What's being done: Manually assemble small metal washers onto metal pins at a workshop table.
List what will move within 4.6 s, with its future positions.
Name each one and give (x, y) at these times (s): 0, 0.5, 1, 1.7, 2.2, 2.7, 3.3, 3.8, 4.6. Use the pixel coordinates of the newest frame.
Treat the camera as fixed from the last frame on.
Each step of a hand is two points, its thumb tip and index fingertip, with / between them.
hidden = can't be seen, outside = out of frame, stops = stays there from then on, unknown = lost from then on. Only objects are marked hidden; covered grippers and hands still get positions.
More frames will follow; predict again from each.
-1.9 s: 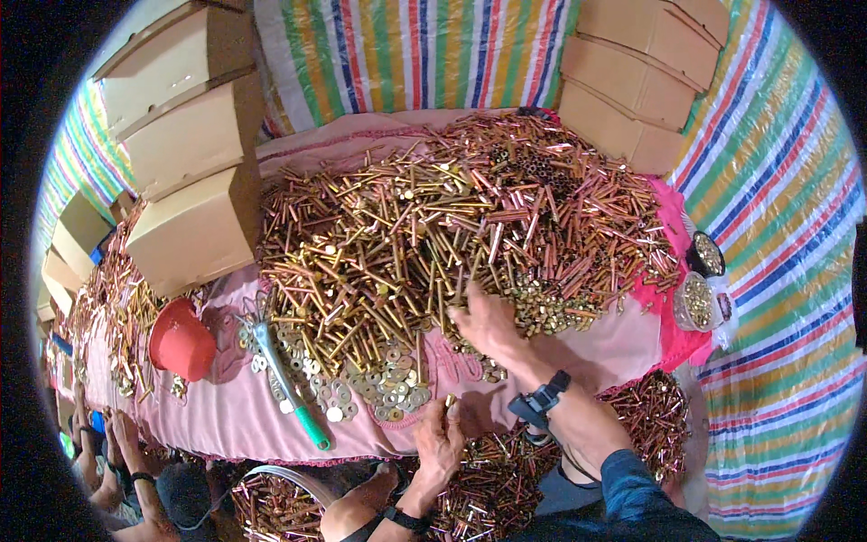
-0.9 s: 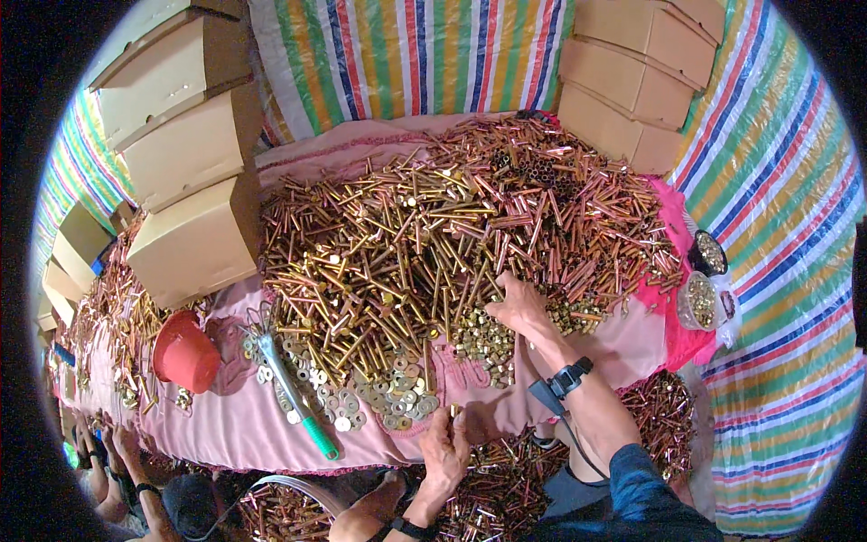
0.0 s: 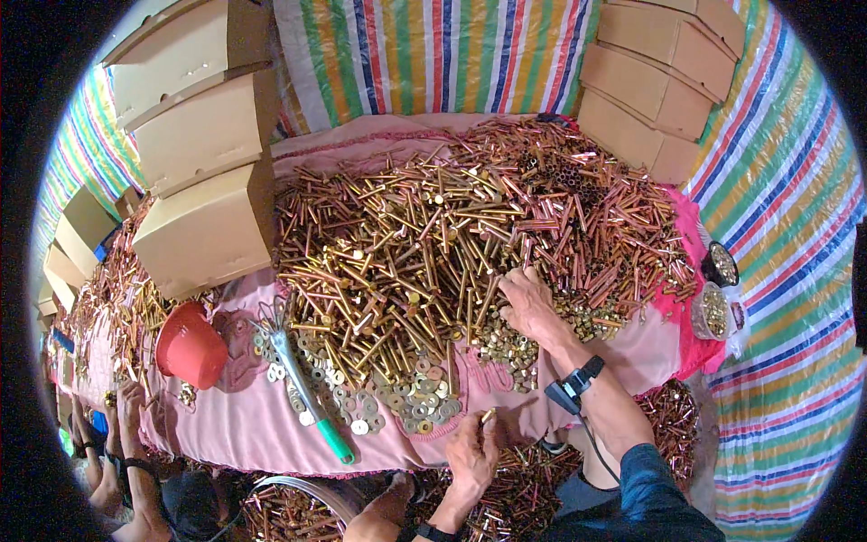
copper-coloured metal sleeve: hidden hidden hidden hidden hidden hidden (528, 301) (509, 386) (484, 400)
right hand: (506, 310)/(504, 290) (502, 323)/(519, 315) (509, 309)/(512, 301) (557, 279)/(557, 276) (556, 278)/(565, 273) (552, 283)/(559, 268) (546, 305)/(541, 293) (524, 376)/(522, 371) (538, 381)/(540, 369)

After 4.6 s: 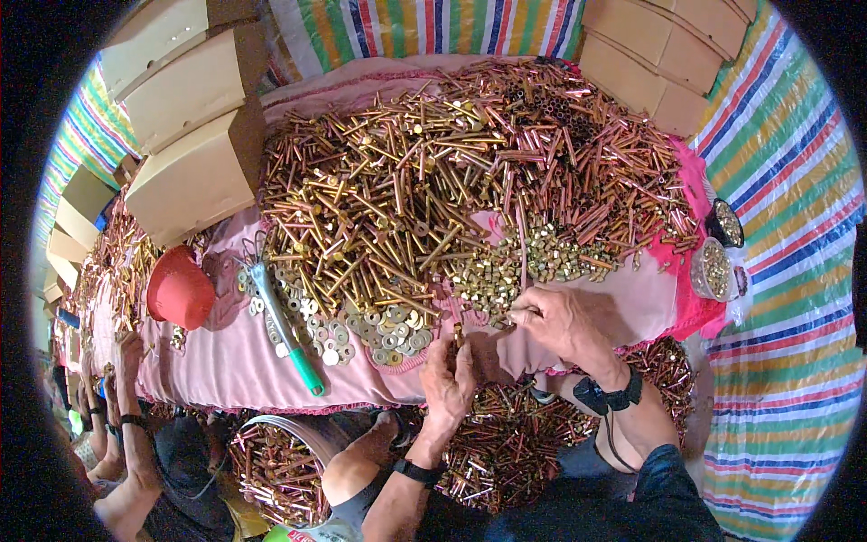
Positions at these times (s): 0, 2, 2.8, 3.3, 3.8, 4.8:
brass-coloured bolt: (458, 339) (459, 355) (458, 359) stops
copper-coloured metal sleeve: (458, 335) (460, 358) hidden hidden hidden (461, 366)
small brass nut: (513, 314) (458, 345) (458, 351) (459, 353) (463, 351) (466, 358)
left hand: (465, 346)/(459, 342) (464, 360)/(462, 343) (463, 360)/(461, 348) (466, 361)/(464, 349) (464, 364)/(464, 342) (473, 368)/(468, 358)
right hand: (514, 317)/(518, 305) (462, 350)/(463, 344) (459, 356)/(454, 345) (459, 360)/(456, 352) (454, 368)/(456, 344) (452, 328)/(460, 323)

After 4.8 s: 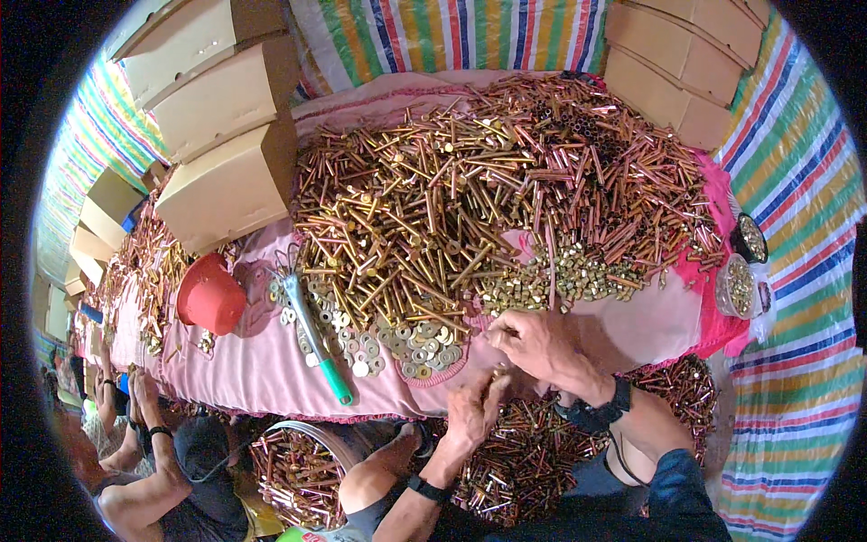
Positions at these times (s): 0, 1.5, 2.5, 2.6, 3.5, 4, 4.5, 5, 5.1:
brass-coloured bolt: hidden (463, 366) (485, 354) (484, 354) (498, 352) (500, 358) (496, 355) (488, 359) (489, 363)
copper-coloured metal sleeve: hidden hidden hidden (621, 279) (509, 326) (504, 343) (497, 347) (488, 361) (490, 366)
left hand: (506, 381)/(502, 371) (476, 366)/(476, 364) (496, 359)/(482, 339) (497, 360)/(484, 341) (506, 362)/(499, 343) (506, 367)/(500, 349) (500, 365)/(488, 350) (500, 369)/(482, 344) (501, 368)/(485, 341)
right hand: (488, 342)/(495, 337) (505, 332)/(507, 339) (630, 282)/(634, 279) (628, 284)/(634, 281) (512, 343)/(510, 299) (505, 356)/(499, 322) (510, 337)/(508, 328) (509, 340)/(509, 328) (508, 330)/(509, 315)

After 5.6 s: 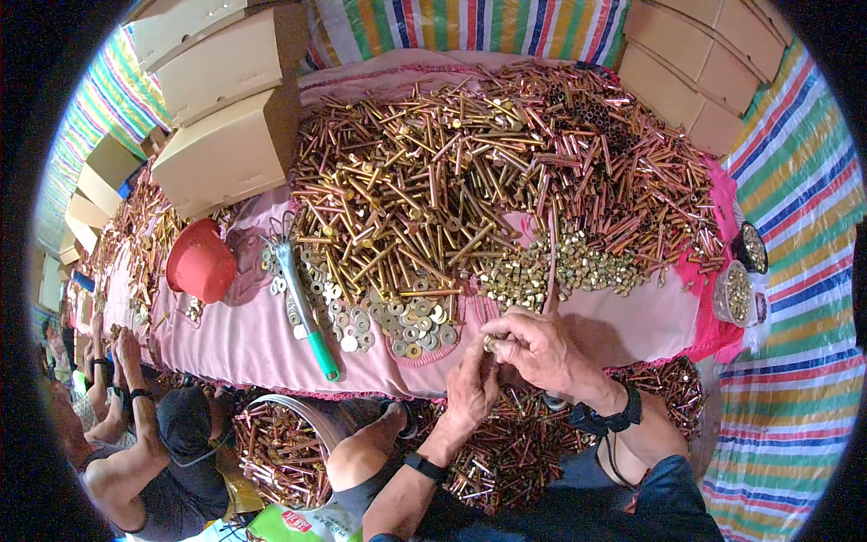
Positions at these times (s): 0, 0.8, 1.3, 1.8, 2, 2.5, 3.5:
brass-coloured bolt: (488, 348) hidden hidden hidden hidden (491, 358) (509, 376)
small brass nut: (489, 341) (492, 353) (493, 353) (497, 354) (499, 354) (494, 354) (515, 372)
left hand: (494, 357)/(486, 328) (490, 368)/(493, 337) (489, 376)/(492, 336) (490, 377)/(493, 342) (492, 379)/(494, 339) (489, 381)/(493, 342) (513, 383)/(507, 368)
right hand: (497, 343)/(492, 330) (494, 356)/(490, 344) (488, 362)/(501, 347) (488, 364)/(497, 351) (489, 369)/(500, 350) (487, 369)/(496, 351) (473, 312)/(479, 298)

